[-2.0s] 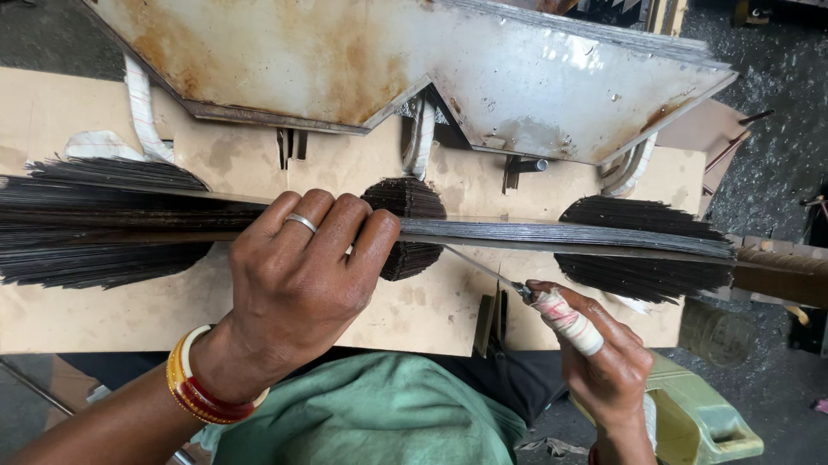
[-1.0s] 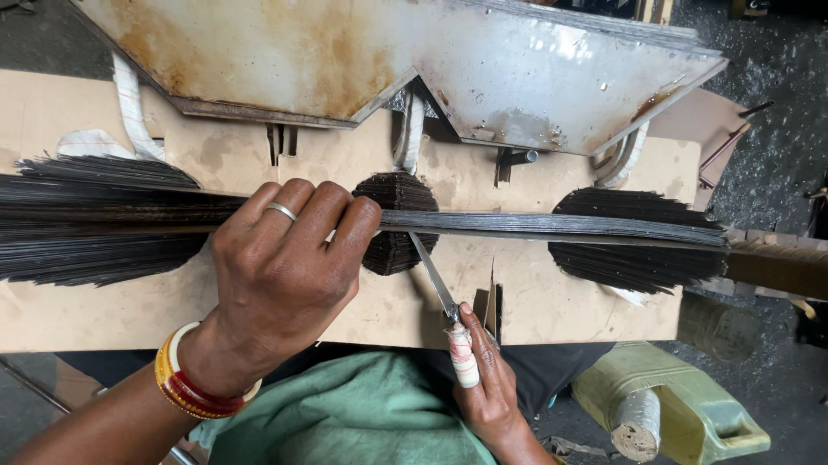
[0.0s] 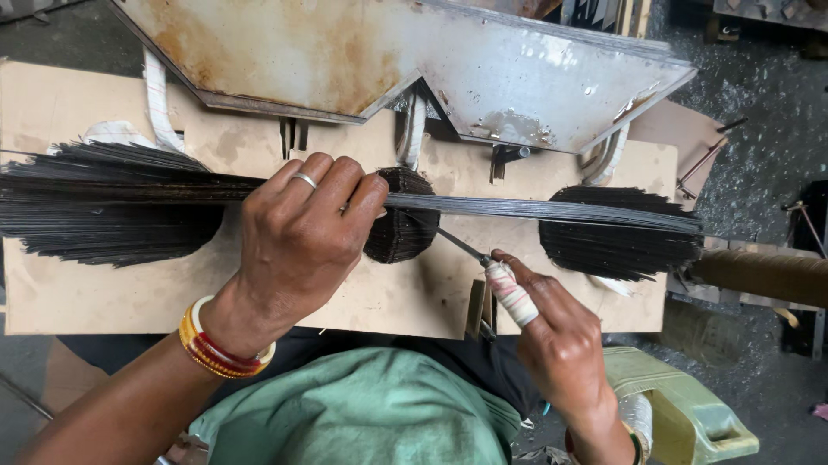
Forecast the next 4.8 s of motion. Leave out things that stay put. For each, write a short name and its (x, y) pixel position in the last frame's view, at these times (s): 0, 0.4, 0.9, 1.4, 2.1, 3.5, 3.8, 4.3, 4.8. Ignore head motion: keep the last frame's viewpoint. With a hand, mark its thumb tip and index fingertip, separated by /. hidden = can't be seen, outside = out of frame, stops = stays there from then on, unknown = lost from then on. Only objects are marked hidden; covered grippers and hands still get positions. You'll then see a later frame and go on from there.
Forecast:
metal knife: (476, 254) (486, 291) (447, 301) stops
rust-stained notched steel sheet: (411, 45) (411, 45) (411, 45) (411, 45) (411, 45) outside outside outside (334, 324)
left hand: (370, 200)/(359, 204) (364, 206)/(362, 202) (364, 250)/(347, 170) (354, 240)/(362, 154) (372, 245)/(374, 143) outside (365, 15)/outside outside (312, 339)/(331, 326)
right hand: (535, 306)/(499, 266) (561, 320)/(528, 296) (575, 264)/(562, 184) (558, 262)/(511, 233) (546, 254)/(527, 188) outside (418, 16)/outside (502, 10)/outside (425, 333)/(420, 329)

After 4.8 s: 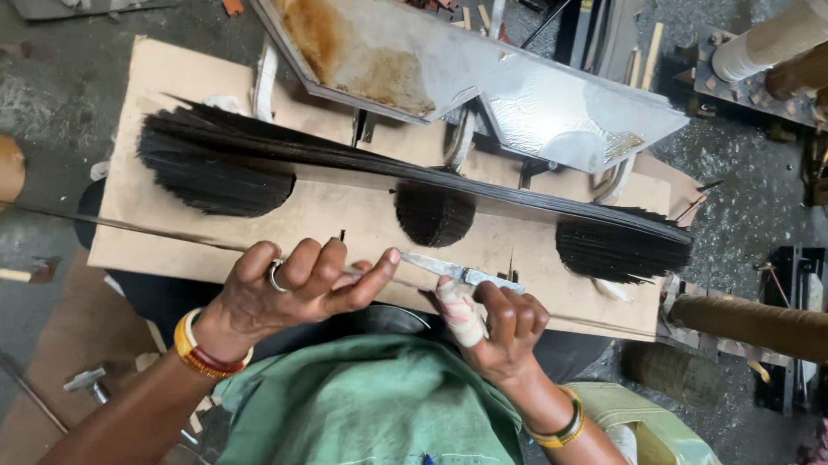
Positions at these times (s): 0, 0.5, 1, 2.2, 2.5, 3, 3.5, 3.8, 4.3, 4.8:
rust-stained notched steel sheet: (375, 276) (365, 284) (370, 284) (369, 259) (373, 258) (461, 290) outside (747, 359) (806, 264) (514, 74)
left hand: (373, 267)/(399, 248) (343, 277)/(371, 260) (335, 277)/(372, 261) (353, 274)/(346, 231) (355, 273)/(351, 228) (418, 302)/(450, 241) (741, 363)/(825, 386) (723, 349)/(739, 357) (786, 335)/(827, 335) (477, 118)/(495, 33)
right hand: (449, 297)/(453, 281) (467, 289)/(451, 250) (466, 287)/(452, 248) (390, 278)/(408, 230) (393, 278)/(412, 231) (464, 314)/(495, 267) (682, 390)/(804, 432) (659, 377)/(751, 403) (699, 356)/(804, 387) (512, 137)/(556, 57)

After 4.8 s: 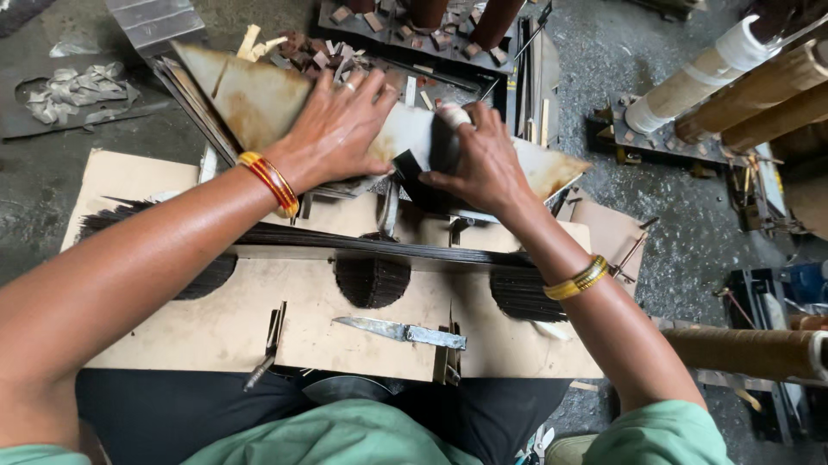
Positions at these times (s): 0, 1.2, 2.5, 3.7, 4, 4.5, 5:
rust-stained notched steel sheet: (404, 129) (396, 135) (408, 125) (326, 328) (320, 340) (325, 345) (315, 282)
left hand: (389, 171)/(386, 96) (351, 209)/(389, 103) (396, 160)/(379, 97) (274, 335)/(307, 316) (267, 353)/(298, 321) (83, 377)/(81, 365) outside
right hand: (427, 182)/(447, 106) (439, 219)/(451, 116) (426, 164)/(442, 105) (382, 330)/(363, 303) (394, 337)/(367, 303) (469, 332)/(455, 304) (454, 309)/(443, 275)

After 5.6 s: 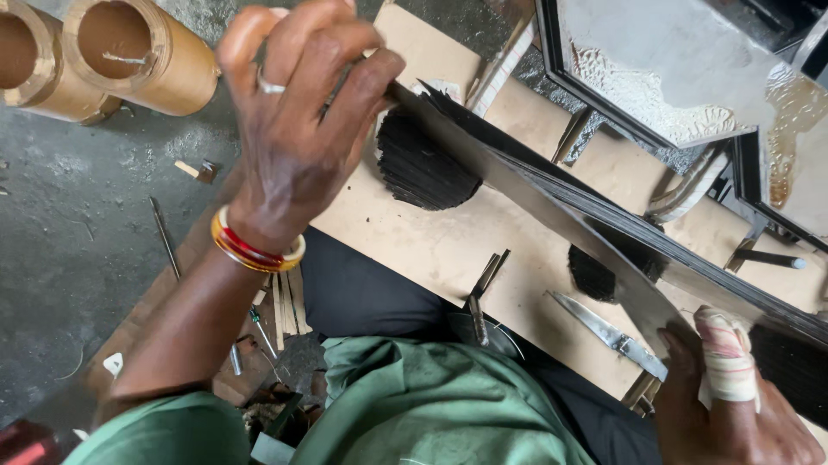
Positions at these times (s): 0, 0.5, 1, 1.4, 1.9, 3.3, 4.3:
rust-stained notched steel sheet: (608, 256) (626, 251) (637, 253) (635, 254) (636, 266) (588, 229) (633, 244)
left hand: (385, 87)/(376, 62) (394, 124)/(376, 107) (406, 126)/(390, 112) (411, 129)/(396, 117) (406, 123)/(389, 116) (378, 150)/(362, 136) (610, 221)/(607, 223)
right hand: (687, 353)/(706, 316) (700, 348)/(730, 338) (694, 346)/(724, 327) (686, 324)/(719, 314) (669, 305)/(697, 288) (691, 272)/(700, 256) (690, 281)/(697, 265)

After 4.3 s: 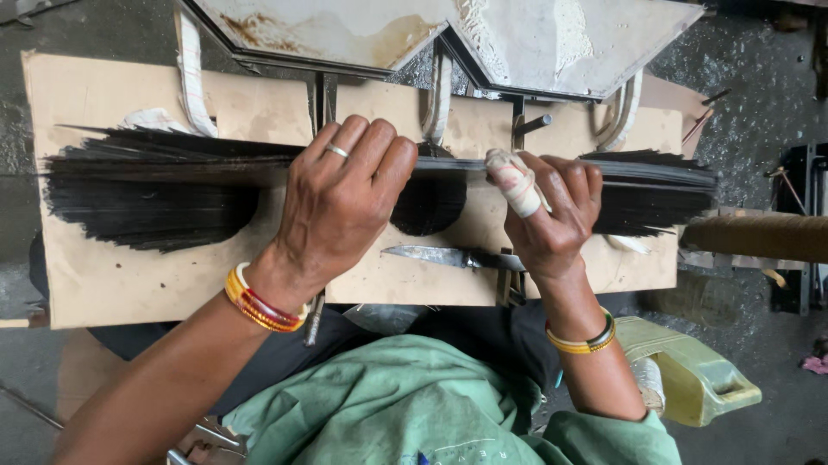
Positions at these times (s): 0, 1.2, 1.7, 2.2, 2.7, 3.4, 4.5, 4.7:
metal knife: (461, 258) (530, 205) (508, 207) (518, 200) (518, 190) (516, 201) (508, 198) (504, 211)
rust-stained notched steel sheet: (433, 171) (446, 160) (440, 165) (440, 163) (439, 163) (434, 167) stops
right hand: (508, 172)/(497, 158) (580, 229)/(548, 191) (567, 221)/(529, 193) (576, 223)/(560, 209) (578, 207)/(534, 185) (579, 220)/(571, 216) (563, 218)/(519, 185) (553, 247)/(519, 204)

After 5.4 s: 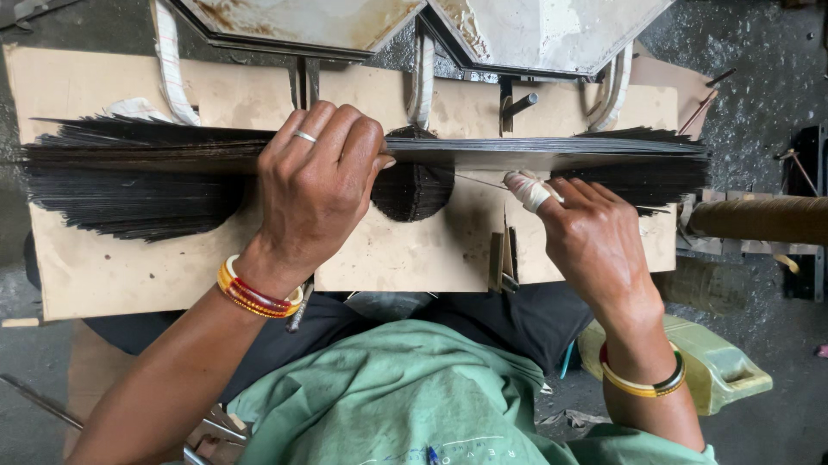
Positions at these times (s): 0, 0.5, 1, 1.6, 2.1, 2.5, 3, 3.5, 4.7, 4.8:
metal knife: (502, 187) (532, 200) (447, 225) stops
grey notched steel sheet: (442, 5) (442, 5) (442, 5) (442, 5) (442, 5) (442, 5) (442, 5) outside (455, 171) (455, 180)
left hand: (387, 154)/(368, 146) (389, 157)/(368, 153) (276, 167)/(286, 47) (274, 160)/(295, 57) (289, 154)/(308, 51) (304, 152)/(315, 46) (326, 158)/(340, 37) (447, 30)/outside (392, 191)/(394, 175) (388, 206)/(393, 179)
right hand: (557, 212)/(514, 173) (588, 219)/(547, 189) (510, 193)/(543, 127) (518, 150)/(504, 101) (512, 153)/(520, 92) (520, 144)/(536, 90) (537, 151)/(549, 78) (488, 34)/outside (708, 140)/(723, 116) (716, 142)/(726, 118)

